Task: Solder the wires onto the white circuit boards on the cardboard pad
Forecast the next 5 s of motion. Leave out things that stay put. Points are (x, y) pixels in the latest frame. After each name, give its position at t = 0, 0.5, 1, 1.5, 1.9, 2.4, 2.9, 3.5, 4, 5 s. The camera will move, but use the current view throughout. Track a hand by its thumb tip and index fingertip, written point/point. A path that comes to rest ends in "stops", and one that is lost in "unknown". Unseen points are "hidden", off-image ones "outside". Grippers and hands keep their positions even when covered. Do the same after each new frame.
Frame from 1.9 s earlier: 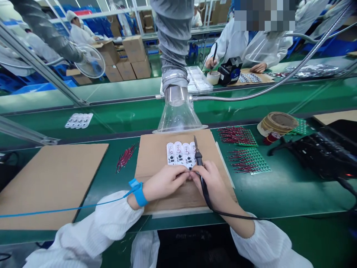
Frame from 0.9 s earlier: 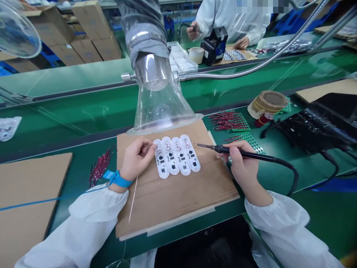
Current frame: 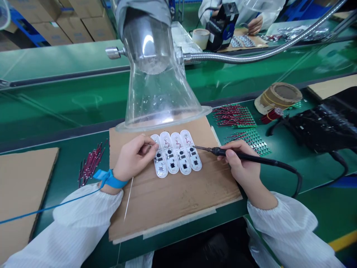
black soldering iron: (234, 154) (232, 155) (229, 155) (231, 152) (221, 156) (222, 156) (217, 158) (224, 155) (207, 153) (204, 153)
left hand: (155, 146)/(153, 148) (151, 144)/(150, 147) (152, 144)/(151, 147) (148, 142)/(147, 144) (149, 142)/(148, 144) (149, 142)/(148, 145) (149, 143)/(149, 146) (141, 141)/(140, 143) stops
right hand: (225, 149)/(221, 150) (224, 151)/(220, 151) (220, 152)/(218, 152) (229, 147)/(223, 151) (213, 152)/(211, 153) (215, 152)/(212, 153) (208, 154)/(206, 154) (220, 149)/(215, 152) (201, 147)/(198, 149) (197, 150)/(195, 150)

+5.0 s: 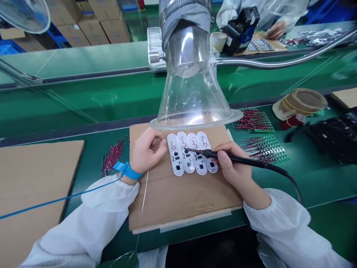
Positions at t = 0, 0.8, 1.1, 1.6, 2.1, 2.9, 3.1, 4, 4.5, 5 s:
black soldering iron: (223, 156) (225, 158) (217, 158) (212, 160) (212, 160) (210, 160) (209, 160) outside outside outside
thin silver solder wire: (147, 179) (142, 178) (142, 178) (142, 179) (143, 178) (142, 178) (142, 178) (143, 178) (152, 166) (161, 155)
right hand: (216, 152)/(212, 152) (218, 153)/(214, 153) (213, 152)/(209, 155) (204, 155)/(202, 157) (204, 154)/(202, 158) (202, 157)/(198, 156) (200, 157)/(197, 156) outside/(340, 121) outside outside

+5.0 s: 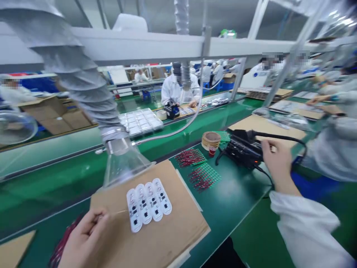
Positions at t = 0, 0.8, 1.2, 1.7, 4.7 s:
thin silver solder wire: (114, 214) (156, 256) (171, 261) outside hidden
left hand: (109, 214)/(107, 219) outside outside outside unknown
right hand: (258, 140)/(262, 147) (181, 195)/(185, 208) (181, 207)/(187, 217) outside unknown

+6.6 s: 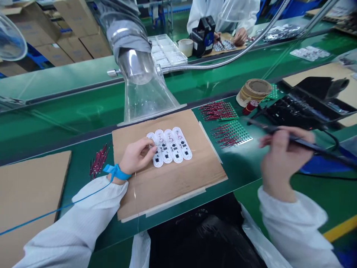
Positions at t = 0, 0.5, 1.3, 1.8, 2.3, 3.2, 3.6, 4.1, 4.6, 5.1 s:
black soldering iron: (287, 137) (232, 162) (227, 164) (227, 163) (228, 162) (225, 163) (225, 163) (226, 160) (219, 167) (216, 168)
thin silver solder wire: (134, 186) (137, 179) (137, 180) (137, 179) (137, 179) (137, 180) (137, 180) (135, 180) stops
left hand: (154, 147)/(153, 148) (158, 150)/(157, 153) (157, 150)/(157, 153) (158, 150)/(157, 153) (159, 151)/(159, 153) (159, 151)/(160, 153) (160, 152)/(159, 154) (153, 150)/(153, 150) (153, 147)/(152, 147) (155, 148)/(155, 149)
right hand: (265, 134)/(266, 133) (225, 157)/(226, 159) (218, 158)/(219, 161) (217, 159)/(218, 161) (218, 159)/(219, 160) (214, 161)/(216, 160) (213, 162)/(214, 161) (214, 160)/(218, 155) (211, 164)/(211, 162) (208, 165)/(209, 164)

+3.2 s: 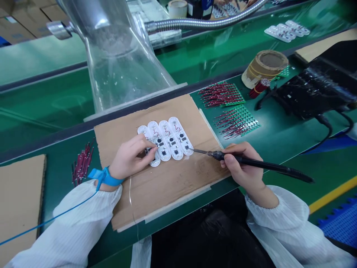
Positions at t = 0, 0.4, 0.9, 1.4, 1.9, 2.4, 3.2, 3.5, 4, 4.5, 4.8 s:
black soldering iron: (234, 158) (234, 159) (237, 155) (227, 163) (224, 165) (223, 164) (219, 167) (219, 167) (218, 166) (218, 167) (214, 165)
thin silver solder wire: (131, 186) (130, 187) (127, 187) (124, 185) (125, 184) (126, 184) (126, 185) (125, 186) (121, 185) stops
left hand: (155, 148)/(155, 151) (155, 149)/(155, 152) (147, 148)/(146, 147) (147, 144)/(146, 144) (149, 145)/(150, 146) (149, 146)/(150, 147) (150, 147)/(150, 149) (149, 147)/(150, 149) (144, 144)/(142, 144) stops
right hand: (220, 156)/(222, 154) (220, 157)/(220, 156) (222, 155)/(226, 149) (217, 160)/(217, 158) (214, 161)/(214, 160) (212, 163)/(212, 160) (208, 164)/(209, 162) (208, 164)/(208, 161) (211, 162)/(209, 161) (209, 162)/(209, 162) (205, 164)/(205, 159)

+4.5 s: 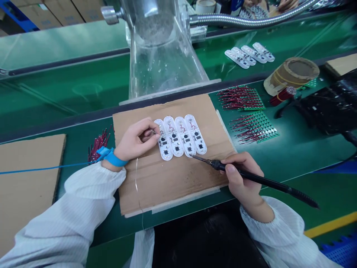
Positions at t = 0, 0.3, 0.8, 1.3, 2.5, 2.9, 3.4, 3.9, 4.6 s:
black soldering iron: (233, 170) (228, 168) (222, 169) (223, 168) (217, 169) (217, 169) (216, 167) (211, 169) (208, 169)
thin silver solder wire: (136, 173) (136, 173) (135, 174) (136, 174) (135, 174) (135, 174) (129, 170) stops
left hand: (159, 136)/(158, 136) (158, 137)/(158, 137) (160, 138)/(160, 140) (160, 139)/(159, 139) (159, 140)/(160, 141) (159, 142)/(161, 143) (151, 140)/(148, 138) (153, 145)/(152, 141) (152, 146)/(152, 142)
right hand: (224, 164)/(223, 164) (219, 165)/(219, 161) (212, 166)/(213, 161) (213, 165)/(214, 160) (207, 173)/(208, 162) (205, 174)/(206, 163) (209, 165)/(208, 160) (202, 168)/(201, 163) (200, 170)/(199, 164)

